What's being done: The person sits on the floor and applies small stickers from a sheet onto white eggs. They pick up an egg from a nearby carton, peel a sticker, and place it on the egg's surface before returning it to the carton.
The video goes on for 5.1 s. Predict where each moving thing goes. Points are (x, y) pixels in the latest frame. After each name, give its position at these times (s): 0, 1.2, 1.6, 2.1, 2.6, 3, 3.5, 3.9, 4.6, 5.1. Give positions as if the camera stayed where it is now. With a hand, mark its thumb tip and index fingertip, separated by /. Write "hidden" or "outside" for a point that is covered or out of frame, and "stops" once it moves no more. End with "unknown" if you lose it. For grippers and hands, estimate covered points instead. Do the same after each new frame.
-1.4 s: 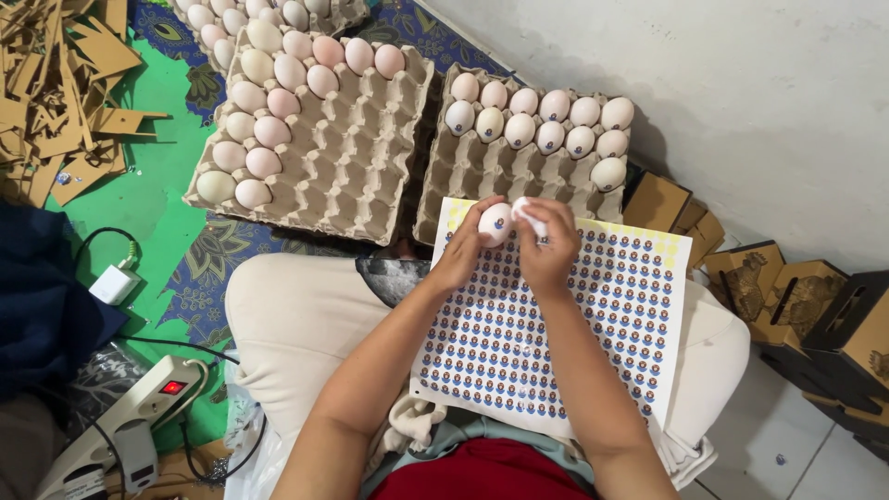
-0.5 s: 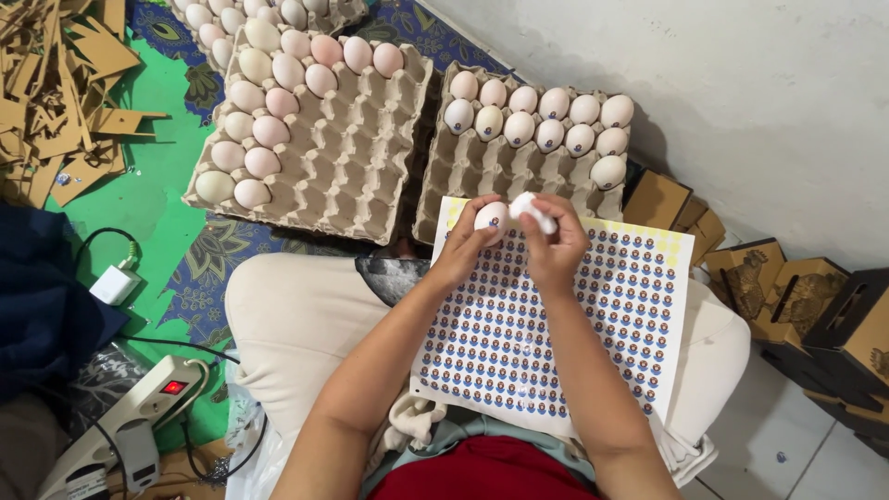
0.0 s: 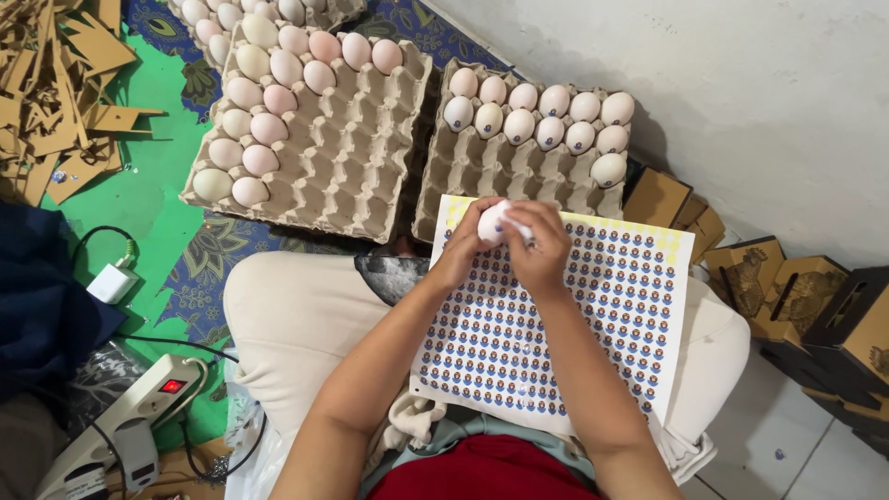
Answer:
white egg: (492, 224) (489, 224) (494, 227) (488, 219) (489, 224) (466, 211) (488, 212) (515, 219) (584, 159) (580, 162)
crumpled white tissue: (514, 222) (514, 224) (526, 214) (527, 218) (520, 223) (551, 209) (528, 228) (540, 232) hidden hidden
left hand: (491, 244)/(503, 201) (476, 227)/(500, 201) (482, 230)/(505, 206) (486, 223)/(493, 196) (482, 241)/(500, 202) (437, 205)/(475, 185) (501, 241)/(494, 186) (522, 260)/(502, 186) (518, 254)/(502, 190) (480, 208)/(461, 182)
right hand: (504, 218)/(505, 215) (498, 220)/(503, 220) (514, 211)/(518, 209) (518, 213)/(522, 211) (507, 217)/(510, 215) (544, 204)/(551, 197) (497, 215)/(507, 201) (501, 230)/(522, 210) (570, 164)/(594, 144) (565, 167)/(588, 150)

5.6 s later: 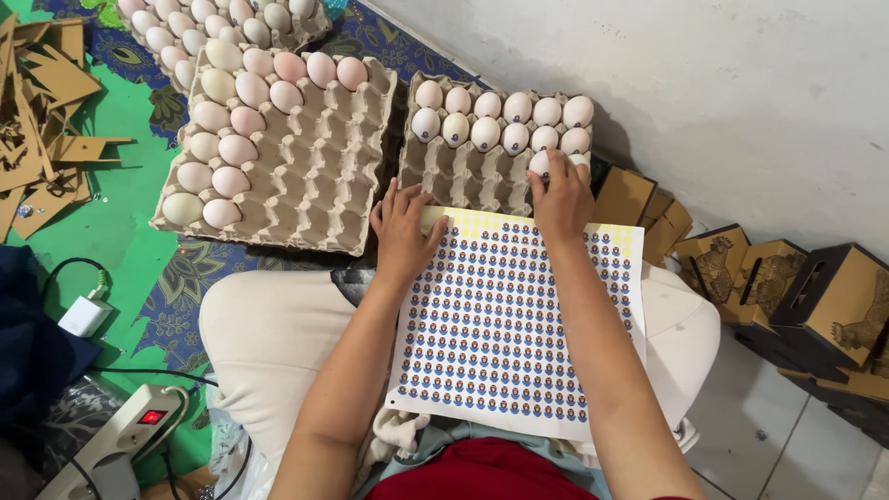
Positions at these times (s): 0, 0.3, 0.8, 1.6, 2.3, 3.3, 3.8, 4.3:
crumpled white tissue: hidden hidden hidden (591, 160) (488, 235) (487, 241) (486, 244) (502, 223)
small blue sticker: hidden hidden hidden hidden (449, 234) (446, 237) (450, 236) (469, 211)
left hand: (447, 217)/(431, 199) (449, 217)/(431, 198) (448, 217)/(432, 197) (421, 202)/(417, 199) (448, 231)/(438, 208) (452, 227)/(464, 243) (447, 222)/(447, 229) (385, 201)/(435, 178)
right hand: (529, 171)/(548, 154) (531, 173)/(549, 158) (563, 170)/(557, 161) (612, 125)/(590, 121) (466, 235)/(464, 228) (455, 238)/(450, 231) (454, 235)/(454, 235) (470, 213)/(469, 209)

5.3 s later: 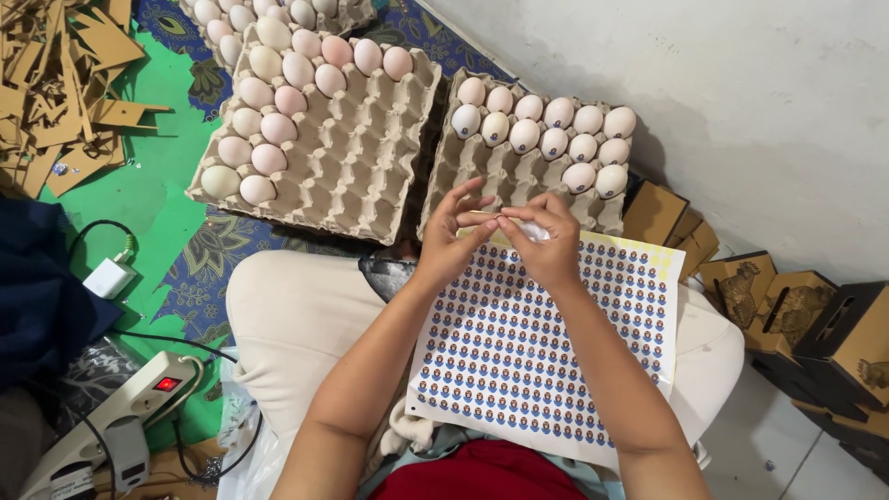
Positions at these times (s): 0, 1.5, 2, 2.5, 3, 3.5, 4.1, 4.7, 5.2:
white egg: (257, 189) (252, 184) (252, 177) (483, 193) (484, 211) (505, 223) (509, 227) (512, 233) (524, 244)
crumpled white tissue: (533, 231) (444, 215) (464, 223) (506, 238) (550, 230) (500, 240) (508, 240) (535, 237) (551, 233)
small blue sticker: (497, 215) hidden hidden hidden hidden (512, 202) (515, 199) (520, 203) (531, 213)
left hand: (496, 226)/(478, 177) (276, 201)/(231, 173) (275, 187)/(244, 171) (490, 213)/(473, 166) (460, 188)/(492, 191) (485, 212)/(511, 205) (489, 213)/(522, 207) (495, 216)/(527, 212) (513, 226)/(542, 227)
right hand: (500, 221)/(503, 213) (427, 191)/(426, 184) (449, 198)/(448, 192) (502, 203)/(494, 193) (550, 228)/(559, 205) (505, 242)/(497, 237) (506, 245)/(507, 244) (538, 236)/(536, 232) (545, 222)/(543, 224)

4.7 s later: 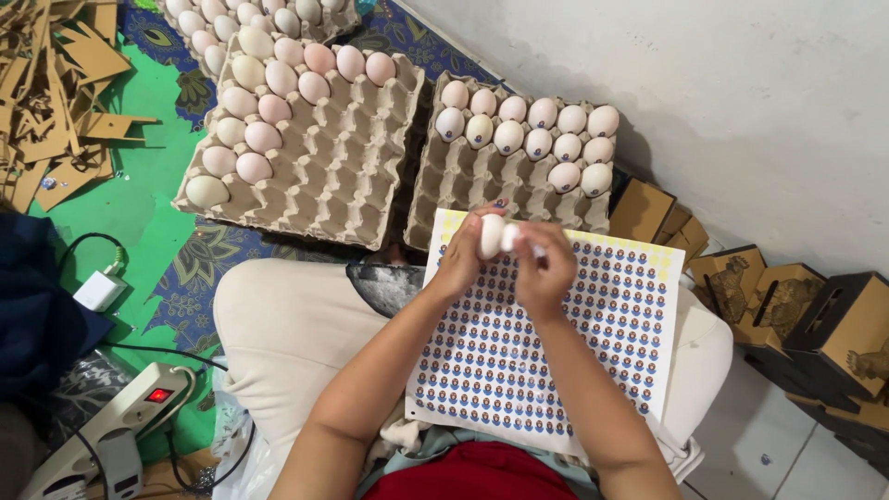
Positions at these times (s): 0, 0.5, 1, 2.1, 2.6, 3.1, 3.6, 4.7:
crumpled white tissue: (514, 237) (531, 233) (512, 247) (498, 256) (488, 253) (553, 223) (517, 231) (509, 254)
left hand: (474, 218)/(507, 213) (492, 228)/(522, 228) (489, 222)/(519, 220) (487, 220)/(519, 221) (478, 222)/(509, 221) (471, 220)/(503, 219) (502, 231)/(499, 213) (512, 244)/(499, 216)
right hand: (517, 236)/(516, 233) (525, 222)/(523, 224) (501, 239)/(502, 237) (482, 258)/(487, 250) (484, 257)/(488, 257) (563, 215)/(562, 212) (511, 238)/(515, 225) (501, 260)/(503, 231)

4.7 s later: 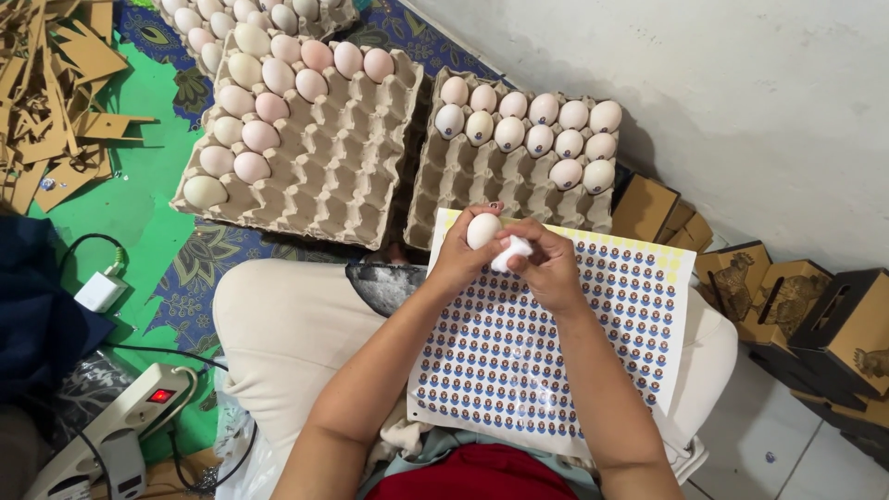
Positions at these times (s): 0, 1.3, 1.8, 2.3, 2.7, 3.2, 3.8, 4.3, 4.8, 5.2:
white egg: (483, 232) (481, 227) (487, 231) (487, 242) (494, 250) (495, 251) (493, 233) (500, 237) stops
crumpled white tissue: (510, 253) (502, 239) (491, 245) (552, 225) (551, 238) (547, 239) (547, 245) (534, 249) stops
small blue sticker: (495, 206) (484, 195) (492, 197) (508, 208) (518, 217) (519, 221) (511, 233) (505, 244) stops
left hand: (513, 243)/(500, 215) (438, 213)/(487, 204) (441, 223)/(499, 210) (427, 215)/(505, 225) (440, 226)/(514, 235) (448, 227)/(514, 237) (484, 247)/(501, 211) (502, 250)/(513, 214) stops
right hand: (501, 260)/(504, 230) (505, 237)/(497, 235) (498, 245)/(492, 245) (557, 215)/(564, 200) (534, 218)/(525, 214) (526, 218)/(526, 220) (526, 226)/(522, 238) (510, 236)/(511, 244) stops

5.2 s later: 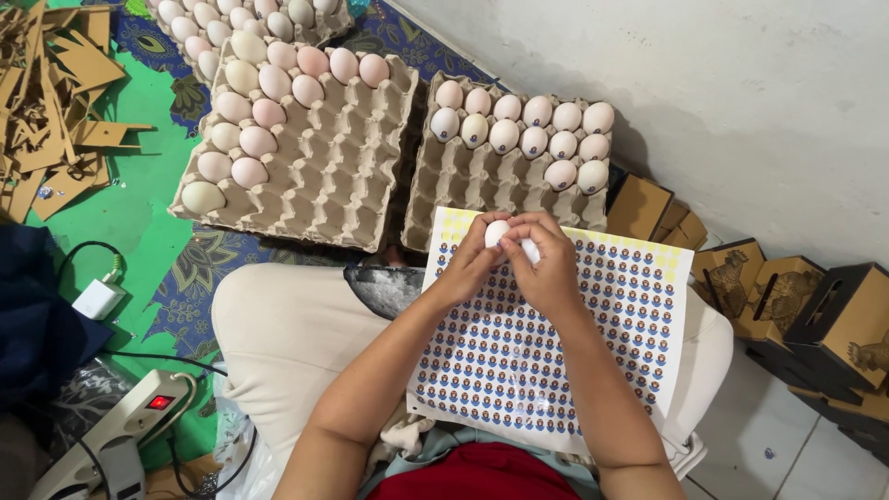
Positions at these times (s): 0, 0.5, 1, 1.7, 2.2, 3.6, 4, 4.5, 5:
crumpled white tissue: (531, 250) (531, 241) (531, 239) (525, 233) hidden (537, 231) (536, 231) (533, 238) (524, 252)
left hand: (501, 247)/(513, 216) (498, 253)/(508, 220) (490, 252)/(497, 216) (487, 234)/(501, 206) (496, 233)/(503, 199) (494, 233)/(507, 203) (495, 235)/(509, 205) (487, 232)/(502, 204) (488, 232)/(503, 205)
right hand: (503, 236)/(505, 242) (510, 227)/(507, 227) (538, 226)/(522, 208) (518, 226)/(511, 225) (506, 229)/(498, 229) (527, 219)/(524, 220) (525, 217)/(522, 221) (522, 226)/(520, 230) (499, 235)/(500, 243)

